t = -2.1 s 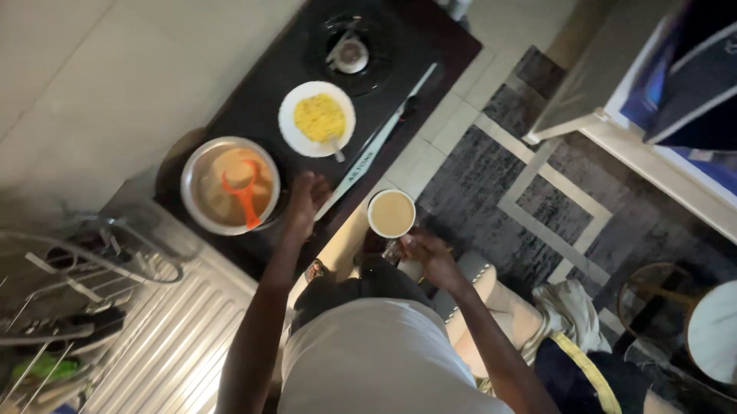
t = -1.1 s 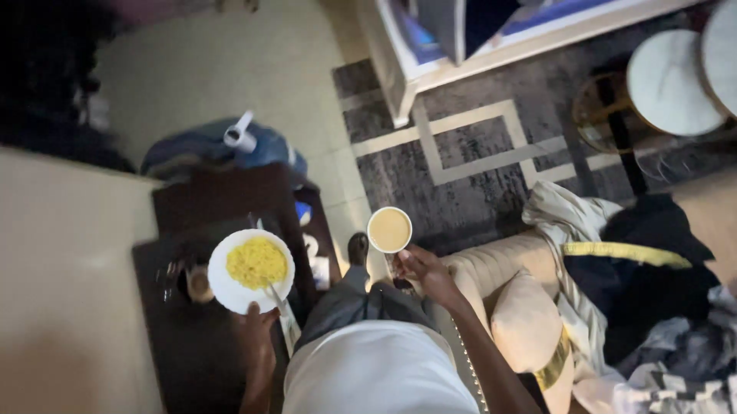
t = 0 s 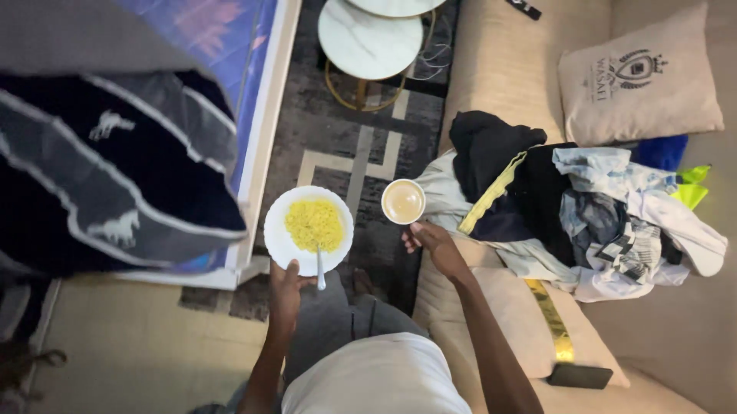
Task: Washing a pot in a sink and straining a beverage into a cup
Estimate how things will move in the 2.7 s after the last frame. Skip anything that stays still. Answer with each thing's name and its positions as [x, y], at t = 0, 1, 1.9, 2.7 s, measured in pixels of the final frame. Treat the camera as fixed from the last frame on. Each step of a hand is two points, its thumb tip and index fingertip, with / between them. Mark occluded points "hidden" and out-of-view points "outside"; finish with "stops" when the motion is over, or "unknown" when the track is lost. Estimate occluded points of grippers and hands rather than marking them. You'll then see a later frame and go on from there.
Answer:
white cup of milky tea: [403, 201] outside [412, 3] [408, 28]
white plate of noodles with fork: [309, 230] outside [363, 40] [376, 56]
left hand: [294, 258]/[278, 243] outside [360, 35]/[344, 37] [371, 51]/[357, 58]
right hand: [411, 224]/[408, 238] [390, 7]/[383, 18] [413, 5]/[408, 16] [413, 32]/[411, 38]

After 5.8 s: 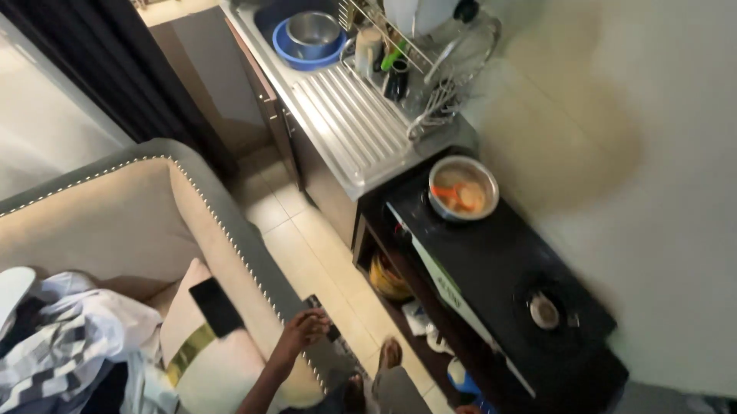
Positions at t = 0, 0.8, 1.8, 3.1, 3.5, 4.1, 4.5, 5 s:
beige soap bar: hidden hidden outside outside outside outside [280, 28] [288, 26]
dark blue scrubbing cloth: hidden outside outside outside outside outside [280, 24] [297, 39]
left hand: [315, 317]/[322, 315] [261, 163]/[268, 164] [224, 25]/[232, 31] outside outside outside [285, 8]/[280, 10] [291, 30]/[292, 36]

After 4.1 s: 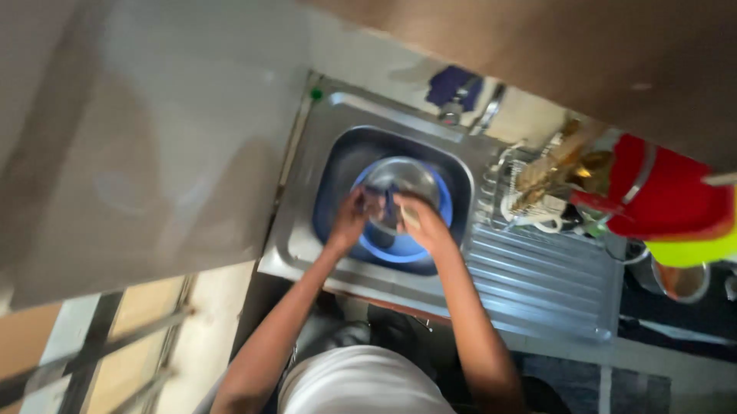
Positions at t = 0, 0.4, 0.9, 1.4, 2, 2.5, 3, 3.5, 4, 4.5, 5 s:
beige soap bar: [409, 217] [448, 277] [471, 276] hidden hidden hidden hidden hidden [344, 118] stops
dark blue scrubbing cloth: [389, 207] [422, 258] [442, 252] [403, 225] [390, 226] [400, 217] [402, 219] [406, 223] [376, 216] [410, 193] [381, 223]
left hand: [381, 204]/[375, 196] [429, 244]/[423, 250] [421, 244]/[408, 238] [387, 197]/[383, 189] [391, 208]/[392, 199] [408, 201]/[401, 198] [413, 196]/[425, 210] [403, 202]/[410, 213] [365, 213]/[364, 205] [369, 191]/[361, 181] [384, 194]/[384, 187]
right hand: [401, 202]/[397, 199] [441, 258]/[440, 247] [449, 254]/[452, 243] [408, 238]/[403, 230] [395, 226]/[398, 221] [391, 217]/[396, 205] [399, 206]/[402, 184] [411, 185]/[409, 181] [355, 125]/[357, 118] [401, 199]/[404, 192] [379, 222]/[375, 204]

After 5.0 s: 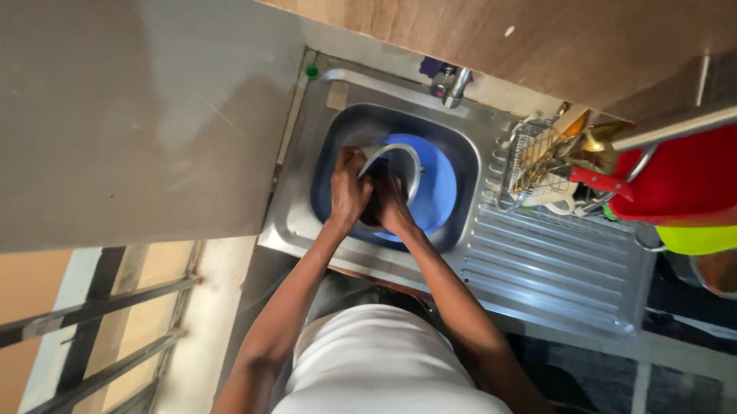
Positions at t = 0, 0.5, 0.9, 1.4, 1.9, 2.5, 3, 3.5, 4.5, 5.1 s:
empty steel pot: [386, 182] [355, 202] [361, 204] [349, 199] [357, 216] [355, 211] [344, 206] [348, 203] [336, 208] [329, 209]
dark blue scrubbing cloth: [373, 205] [362, 211] [353, 216] [343, 222] [349, 234] hidden hidden hidden [345, 213] [327, 204]
left hand: [369, 175]/[369, 168] [333, 198]/[333, 175] [337, 188]/[347, 162] [343, 172]/[350, 159] [354, 193]/[359, 175] [346, 186]/[354, 165] [328, 188]/[332, 167] [343, 183]/[345, 173] [310, 185]/[328, 163] [299, 187]/[319, 162]
right hand: [371, 203]/[368, 185] [318, 234]/[318, 225] [320, 236]/[315, 236] [331, 247]/[335, 234] [337, 233]/[340, 228] [319, 228]/[324, 225] [311, 218]/[310, 217] [316, 233]/[312, 230] [341, 235]/[333, 226] [332, 228]/[329, 204]

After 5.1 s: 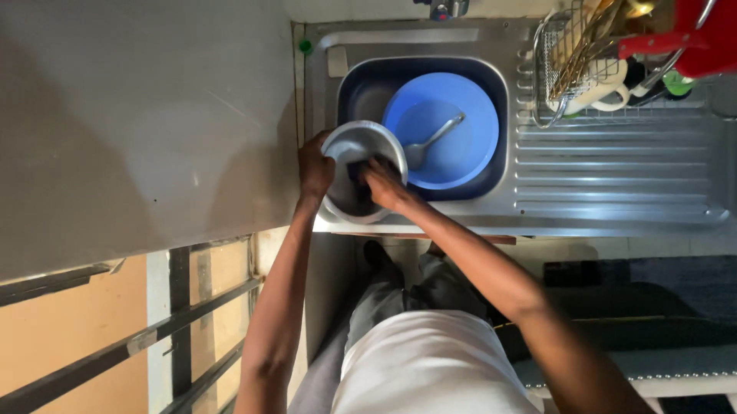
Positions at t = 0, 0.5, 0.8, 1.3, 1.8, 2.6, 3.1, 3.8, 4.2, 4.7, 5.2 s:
empty steel pot: [362, 171] [363, 167] [366, 165] [365, 167] [363, 163] [373, 162] [363, 169] [364, 185] [363, 181] [369, 191] [357, 180]
dark blue scrubbing cloth: [358, 175] [349, 174] [353, 185] [358, 199] [369, 197] [377, 140] [347, 190] [369, 139] [379, 138] [358, 147] [383, 160]
left hand: [326, 160]/[339, 129] [337, 150]/[345, 127] [344, 146]/[350, 125] [338, 149]/[345, 126] [333, 144]/[341, 122] [344, 145]/[352, 119] [335, 142]/[340, 121] [335, 160]/[345, 134] [349, 152]/[354, 131] [344, 162]/[353, 139] [333, 157]/[339, 135]
right hand: [369, 197]/[359, 174] [339, 167]/[335, 163] [347, 150]/[341, 146] [349, 196]/[353, 192] [357, 198]/[365, 203] [369, 165]/[371, 166] [358, 197]/[348, 191] [368, 148]/[371, 125] [380, 154]/[385, 137] [364, 147]/[373, 133] [380, 184]/[378, 160]

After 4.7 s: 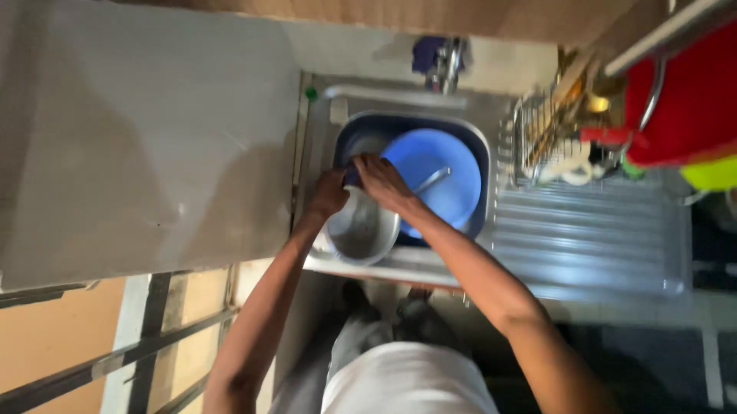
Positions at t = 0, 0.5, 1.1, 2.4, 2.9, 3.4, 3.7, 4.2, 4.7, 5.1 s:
empty steel pot: [360, 219] [350, 207] [354, 210] [383, 183] [406, 182] [402, 175] [400, 168] [392, 176] [386, 163] [402, 176]
dark blue scrubbing cloth: [352, 176] [376, 189] [347, 206] hidden [422, 124] [397, 135] [400, 154] [405, 179] [408, 199] [438, 196]
left hand: [339, 189]/[348, 168] [329, 184]/[335, 163] [326, 188]/[337, 166] [346, 152]/[343, 136] [389, 163]/[392, 177] [390, 144]/[402, 155] [369, 149]/[377, 160] [381, 152]/[386, 152] [391, 154]/[386, 150] [411, 187]/[411, 174]
right hand: [358, 177]/[368, 164] [372, 212]/[371, 189] [349, 220]/[346, 203] [376, 210]/[378, 201] [409, 135]/[407, 116] [399, 140]/[397, 132] [436, 135]/[428, 138] [405, 159]/[394, 148] [409, 194]/[408, 193] [455, 189]/[459, 196]

